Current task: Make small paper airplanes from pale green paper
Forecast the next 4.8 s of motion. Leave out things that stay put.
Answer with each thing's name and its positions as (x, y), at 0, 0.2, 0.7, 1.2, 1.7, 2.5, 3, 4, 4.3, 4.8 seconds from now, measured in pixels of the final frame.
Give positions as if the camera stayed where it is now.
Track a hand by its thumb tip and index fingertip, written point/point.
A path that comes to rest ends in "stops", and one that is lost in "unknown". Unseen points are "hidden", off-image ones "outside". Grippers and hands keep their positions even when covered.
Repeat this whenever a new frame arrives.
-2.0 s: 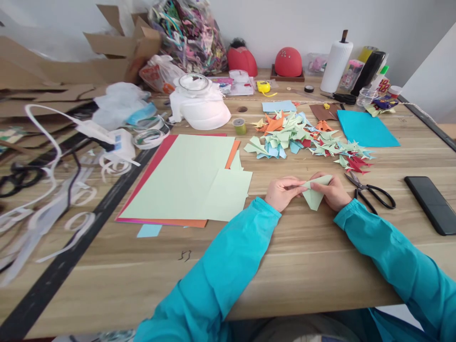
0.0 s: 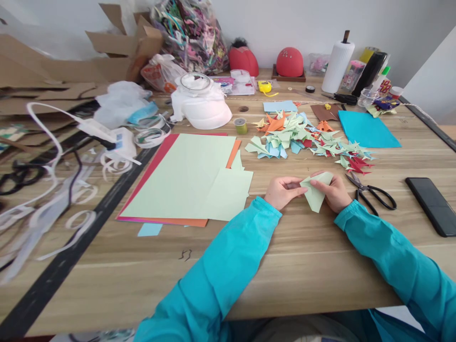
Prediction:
left hand: (311, 190)/(307, 182) (308, 183)/(306, 184) (310, 186)/(308, 182) (309, 185)/(306, 185) (308, 185)/(306, 186) (310, 186)/(307, 187) (308, 184)/(303, 188) (308, 184)/(303, 189) stops
right hand: (311, 182)/(311, 179) (311, 182)/(311, 178) (309, 187)/(308, 182) (312, 182)/(308, 182) (306, 188)/(308, 184) (308, 186)/(309, 185) (306, 188)/(307, 188) (305, 192)/(307, 192) (304, 193)/(307, 194) (306, 190)/(309, 189)

